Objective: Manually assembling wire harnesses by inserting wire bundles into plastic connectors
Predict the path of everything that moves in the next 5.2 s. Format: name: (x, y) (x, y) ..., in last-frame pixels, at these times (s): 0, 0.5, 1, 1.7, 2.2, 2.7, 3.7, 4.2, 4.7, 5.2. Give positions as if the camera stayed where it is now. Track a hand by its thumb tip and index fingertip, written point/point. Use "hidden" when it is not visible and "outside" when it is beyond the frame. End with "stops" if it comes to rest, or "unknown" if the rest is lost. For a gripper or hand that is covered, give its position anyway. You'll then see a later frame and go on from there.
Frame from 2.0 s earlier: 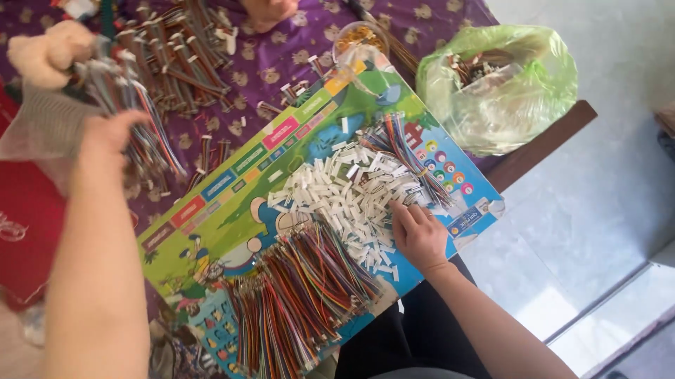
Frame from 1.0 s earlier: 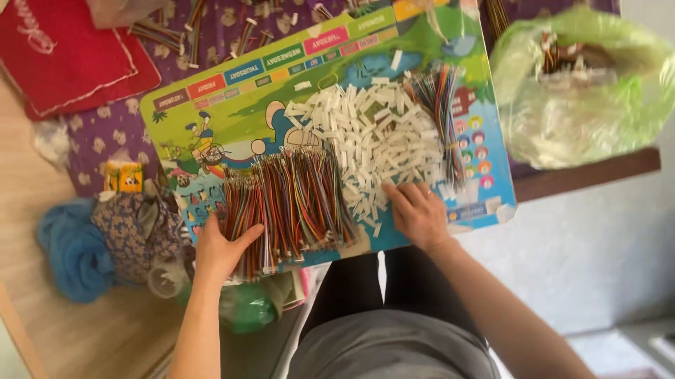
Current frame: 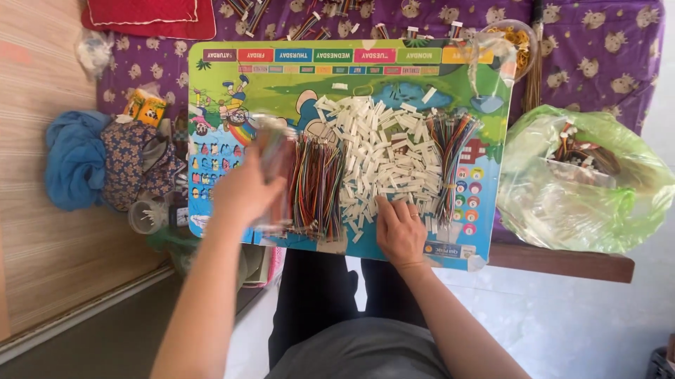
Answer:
large stack of multicolored wires: (295, 181) (288, 197) (292, 199) (279, 188) stops
handful of white plastic connectors: hidden hidden hidden hidden hidden hidden (389, 122) (398, 168) (351, 226) (346, 245)
rainbow ribbon wire strip: hidden hidden hidden hidden hidden hidden hidden hidden (238, 194) (282, 238)
left hand: (288, 184)/(262, 154) (318, 204)/(276, 176) (284, 213)/(264, 185) (245, 187)/(248, 181) (242, 187)/(245, 181) (247, 195)/(249, 187) (252, 233)/(251, 202) (248, 228)/(249, 212) (225, 225)/(228, 220) (241, 209)/(238, 201)
right hand: (381, 208)/(378, 197) (377, 207)/(377, 199) (382, 211)/(382, 202) (387, 209)/(379, 199) (343, 119)/(337, 107) (346, 139)/(346, 129) (374, 113)/(385, 130) (409, 156)/(399, 152) (345, 206)/(337, 199) (313, 277)/(326, 297)

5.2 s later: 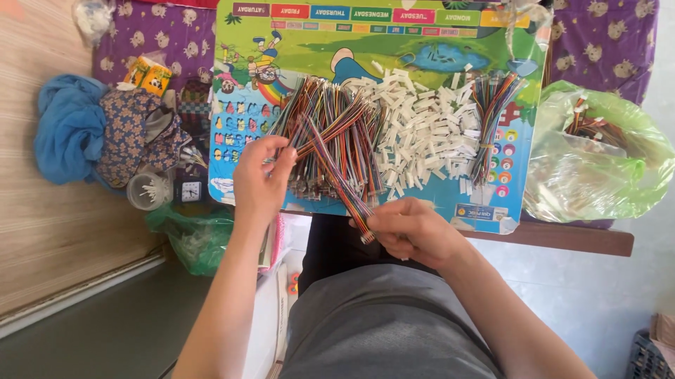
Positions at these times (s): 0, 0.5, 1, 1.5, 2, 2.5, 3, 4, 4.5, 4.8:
handful of white plastic connectors: (404, 188) (405, 205) (415, 214) (422, 235) (433, 251) hidden hidden hidden hidden hidden
rainbow ribbon wire strip: (337, 179) (357, 132) (360, 144) (373, 166) (383, 193) (377, 204) (398, 244) (380, 240) (382, 240) (393, 252)
left hand: (293, 149)/(286, 144) (376, 193)/(388, 180) (390, 195)/(392, 190) (395, 207)/(399, 198) (393, 173)/(400, 177) (378, 156)/(388, 160) (425, 219)/(427, 221) (411, 218)/(410, 229) (408, 216)/(409, 225) (419, 224)/(420, 229)
right hand: (370, 219)/(387, 238) (371, 205)/(369, 211) (380, 209)/(379, 215) (390, 232)/(389, 241) (402, 250)/(398, 257) (390, 265)/(394, 278) (422, 191)/(417, 218) (429, 192)/(430, 216) (423, 194)/(421, 215) (420, 190)/(427, 217)

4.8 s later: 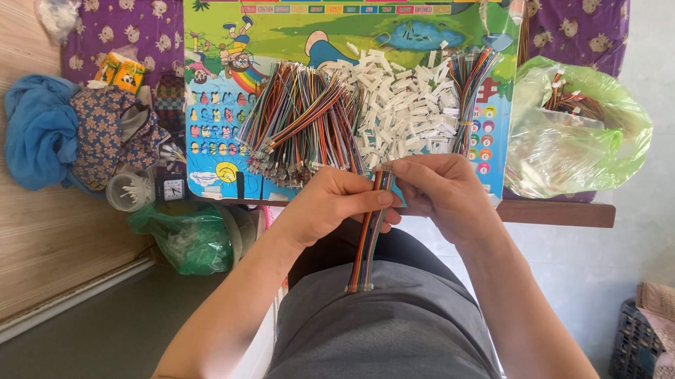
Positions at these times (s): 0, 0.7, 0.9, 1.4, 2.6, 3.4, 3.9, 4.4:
handful of white plastic connectors: hidden (426, 166) (423, 169) hidden (413, 218) (403, 220) (419, 212) (429, 218)
rainbow ribbon wire strip: (370, 230) (348, 220) (345, 218) (343, 221) (345, 223) (333, 214) (331, 213) (320, 224)
left hand: (394, 200)/(396, 205) (389, 182)/(389, 191) (389, 173)/(393, 185) (387, 183)/(391, 200) (388, 207)/(391, 214) (381, 211)/(383, 216) (383, 211)/(385, 217) (373, 219)/(369, 227)
right hand: (395, 166)/(403, 192) (386, 146)/(386, 161) (388, 146)/(381, 163) (393, 157)/(391, 183) (398, 176)/(391, 179) (367, 178)/(361, 187) (390, 201)/(380, 184) (398, 209)/(384, 197)

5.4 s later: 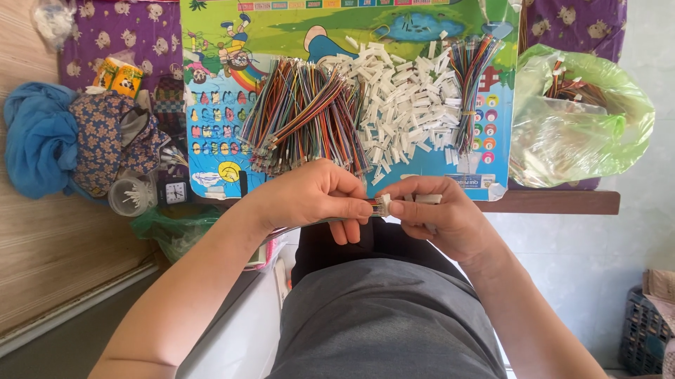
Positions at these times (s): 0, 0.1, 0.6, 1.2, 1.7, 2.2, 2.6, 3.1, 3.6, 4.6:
handful of white plastic connectors: (427, 200) (425, 200) (420, 198) (419, 200) (412, 197) stops
single white plastic connector: (383, 204) (383, 207) (377, 206) (376, 208) (374, 199) (374, 193) (377, 195) stops
left hand: (370, 215)/(368, 224) (370, 217)/(366, 226) (364, 218)/(362, 225) (366, 217)/(364, 224) (366, 207)/(362, 218) (367, 198)/(370, 217) (367, 201)/(368, 214) (355, 192)/(357, 202) (358, 191)/(360, 200) (363, 196)/(365, 216)
right hand: (392, 210)/(383, 196) (395, 210)/(384, 197) (387, 208)/(377, 198) (382, 211)/(377, 205) (377, 202)/(374, 195) stops

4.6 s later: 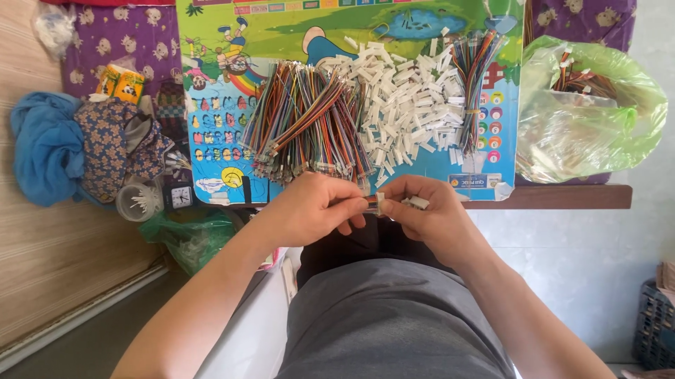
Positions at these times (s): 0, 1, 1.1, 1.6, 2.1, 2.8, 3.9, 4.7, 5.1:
handful of white plastic connectors: (417, 202) (414, 204) (415, 204) (416, 204) (427, 192) (414, 190) (390, 201) hidden hidden
rainbow ribbon wire strip: (322, 221) (312, 208) (313, 208) (318, 210) (322, 189) (322, 196) (222, 126) (220, 136) (220, 136)
single white plastic connector: (380, 203) (378, 202) (380, 201) (382, 202) (391, 190) (378, 188) (238, 98) (245, 100) (245, 100)
rainbow ribbon wire strip: hidden hidden hidden hidden hidden hidden (353, 149) (359, 132) (352, 161)
left hand: (364, 204)/(367, 224) (366, 203)/(360, 211) (366, 204)/(361, 212) (367, 205)/(362, 215) (374, 196)/(365, 196) (365, 197)/(359, 204) (271, 136)/(272, 143) (364, 172)/(380, 168) (363, 156)/(371, 148)
right hand: (381, 206)/(378, 204) (380, 205)/(380, 203) (380, 204)/(382, 201) (383, 203)/(382, 201) (393, 194)/(391, 192) (380, 190)/(380, 190) (369, 170)/(355, 174) (360, 200)/(375, 227) (361, 220)/(374, 241)

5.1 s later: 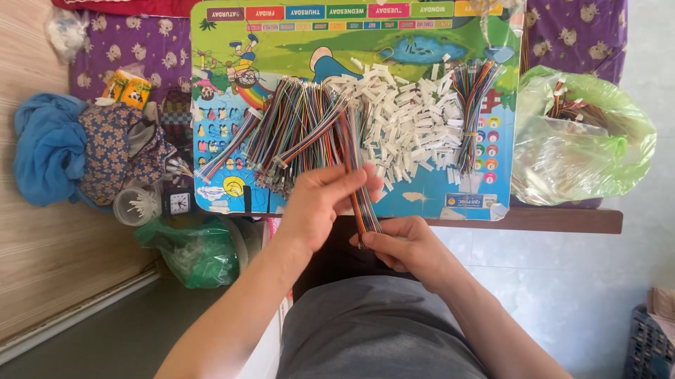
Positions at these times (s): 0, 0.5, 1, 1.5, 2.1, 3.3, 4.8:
handful of white plastic connectors: hidden hidden hidden (434, 226) (435, 226) (421, 220) (416, 238)
rainbow ribbon wire strip: (355, 177) (358, 203) (368, 242) (369, 238) (376, 247) (359, 228) (363, 241)
left hand: (366, 173)/(374, 165) (351, 150)/(363, 150) (399, 217)/(400, 222) (399, 210)/(402, 222) (410, 217)/(402, 233) (392, 199)/(396, 203) (394, 232)/(399, 234)
right hand: (362, 234)/(374, 256) (370, 260)/(389, 288) (389, 190)/(385, 196) (414, 186)/(398, 193) (419, 184)/(397, 198) (409, 169)/(391, 193) (396, 210)/(390, 211)

